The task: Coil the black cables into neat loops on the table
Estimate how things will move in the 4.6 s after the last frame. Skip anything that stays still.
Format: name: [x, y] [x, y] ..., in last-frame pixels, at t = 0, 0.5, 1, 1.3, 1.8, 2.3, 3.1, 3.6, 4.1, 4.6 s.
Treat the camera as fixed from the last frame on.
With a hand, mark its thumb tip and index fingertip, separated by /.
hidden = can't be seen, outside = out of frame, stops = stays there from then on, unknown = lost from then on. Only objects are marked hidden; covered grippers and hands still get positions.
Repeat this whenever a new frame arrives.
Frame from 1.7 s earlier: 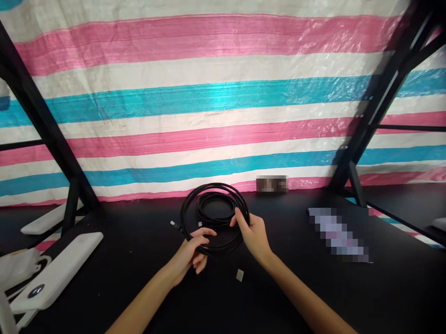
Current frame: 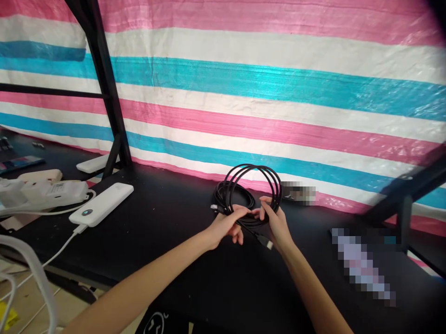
black HDMI cable: [252, 196] [252, 205] [251, 205] [254, 207] [237, 223] [236, 220] [245, 192] [244, 187] [237, 194] [239, 197]
left hand: [247, 210]/[252, 215] [249, 212]/[255, 217] [250, 219]/[259, 227] [250, 234]/[256, 232] [229, 194]/[229, 190] [225, 188]/[215, 203] [235, 202]/[234, 207] [243, 205]/[234, 211] [212, 191]/[210, 194] [210, 205]/[207, 208]
right hand: [262, 200]/[261, 198] [275, 195]/[268, 209] [274, 197]/[270, 200] [266, 203]/[271, 210] [257, 200]/[254, 192] [252, 203]/[246, 197] [265, 197]/[261, 191] [255, 190]/[254, 193] [258, 195]/[256, 198] [263, 206]/[260, 203]

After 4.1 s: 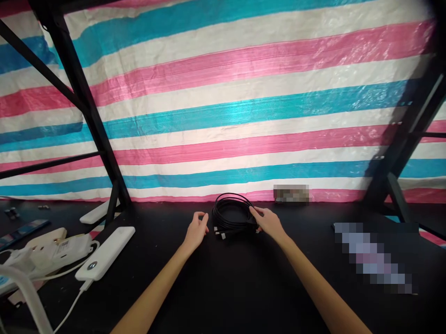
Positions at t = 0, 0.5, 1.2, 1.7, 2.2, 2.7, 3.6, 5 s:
black HDMI cable: [233, 212] [237, 214] [236, 212] [238, 213] [238, 213] [237, 212] [213, 217] [171, 215]
bundle of coiled black cables: [232, 219] [232, 219] [232, 219] [232, 219] [232, 219] [232, 219] [210, 222] [170, 220]
left hand: [207, 215]/[207, 218] [209, 229]/[207, 233] [210, 230]/[208, 234] [211, 231]/[208, 234] [211, 231]/[208, 235] [211, 231]/[208, 235] [225, 242]/[225, 226] [190, 222]/[185, 218]
right hand: [251, 208]/[252, 211] [261, 218]/[259, 215] [258, 216]/[254, 210] [261, 219]/[258, 213] [268, 221]/[269, 221] [266, 220]/[268, 221] [237, 223]/[233, 217] [240, 227]/[235, 227]

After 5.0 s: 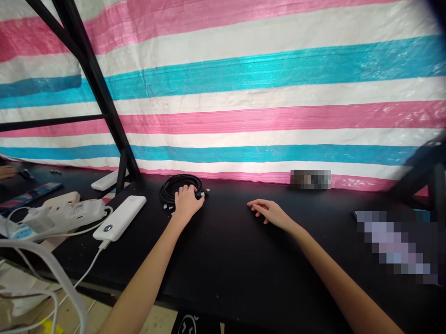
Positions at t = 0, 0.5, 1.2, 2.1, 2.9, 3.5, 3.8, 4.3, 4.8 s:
black HDMI cable: [183, 188] [182, 182] [238, 209] [244, 219] [243, 218] [248, 235] [242, 233] [241, 200] [239, 200]
left hand: [202, 197]/[197, 193] [189, 178]/[188, 179] [260, 252]/[253, 231] [218, 205]/[221, 192] [226, 195]/[226, 192] [230, 194]/[227, 207] [227, 193]/[229, 205] [199, 180]/[205, 187] [190, 178]/[197, 184]
right hand: [254, 206]/[248, 206] [253, 206]/[247, 206] [262, 189]/[251, 191] [262, 201]/[254, 201] [256, 204]/[252, 199] [252, 206]/[241, 200] [254, 201]/[244, 197] [284, 183]/[275, 186] [294, 188]/[287, 187]

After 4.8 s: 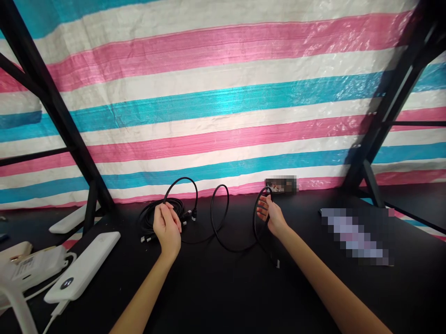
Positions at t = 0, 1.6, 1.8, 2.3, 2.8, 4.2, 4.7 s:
black HDMI cable: [218, 218] [223, 211] [222, 212] [223, 209] [220, 206] [221, 223] [218, 222]
right hand: [267, 197]/[261, 198] [268, 196]/[271, 200] [269, 194]/[271, 201] [270, 199]/[272, 200] [277, 192]/[277, 196] [250, 199]/[250, 188] [253, 202]/[245, 199]

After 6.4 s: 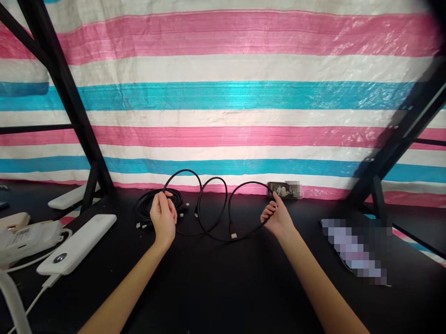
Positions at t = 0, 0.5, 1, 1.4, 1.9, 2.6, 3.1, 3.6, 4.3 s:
black HDMI cable: [215, 210] [215, 207] [217, 215] [216, 219] [222, 225] [219, 239] [230, 212] [223, 220] [224, 220]
left hand: [164, 193]/[172, 198] [164, 193]/[172, 198] [173, 196]/[183, 202] [179, 194]/[188, 200] [196, 199]/[198, 199] [207, 208]/[207, 212] [216, 220]/[213, 214] [226, 240]/[235, 233] [215, 227]/[214, 216]
right hand: [272, 191]/[276, 207] [280, 189]/[278, 207] [270, 188]/[269, 204] [242, 197]/[232, 201] [244, 197]/[240, 194] [232, 206]/[240, 219] [254, 200]/[267, 218] [244, 202]/[260, 223] [240, 201]/[240, 198]

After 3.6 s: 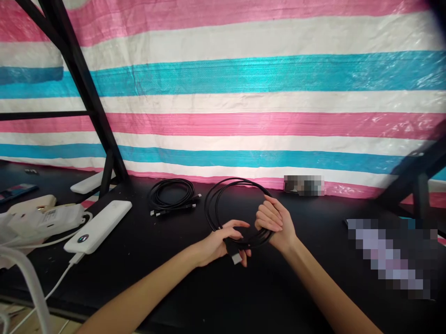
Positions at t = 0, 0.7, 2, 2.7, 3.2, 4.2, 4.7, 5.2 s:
black HDMI cable: [240, 213] [240, 214] [237, 245] [235, 240] [220, 213] [227, 204] [233, 199] [229, 202]
left hand: [243, 234]/[252, 228] [230, 220]/[230, 209] [228, 208]/[222, 218] [222, 202]/[218, 210] [200, 189]/[197, 209] [220, 207]/[216, 213] [221, 210]/[218, 210] [217, 206]/[220, 205]
right hand: [263, 196]/[280, 219] [258, 194]/[257, 192] [243, 208]/[240, 203] [243, 207]/[239, 202] [232, 218]/[234, 227] [233, 210]/[231, 222] [234, 215]/[231, 222] [230, 218]/[227, 225]

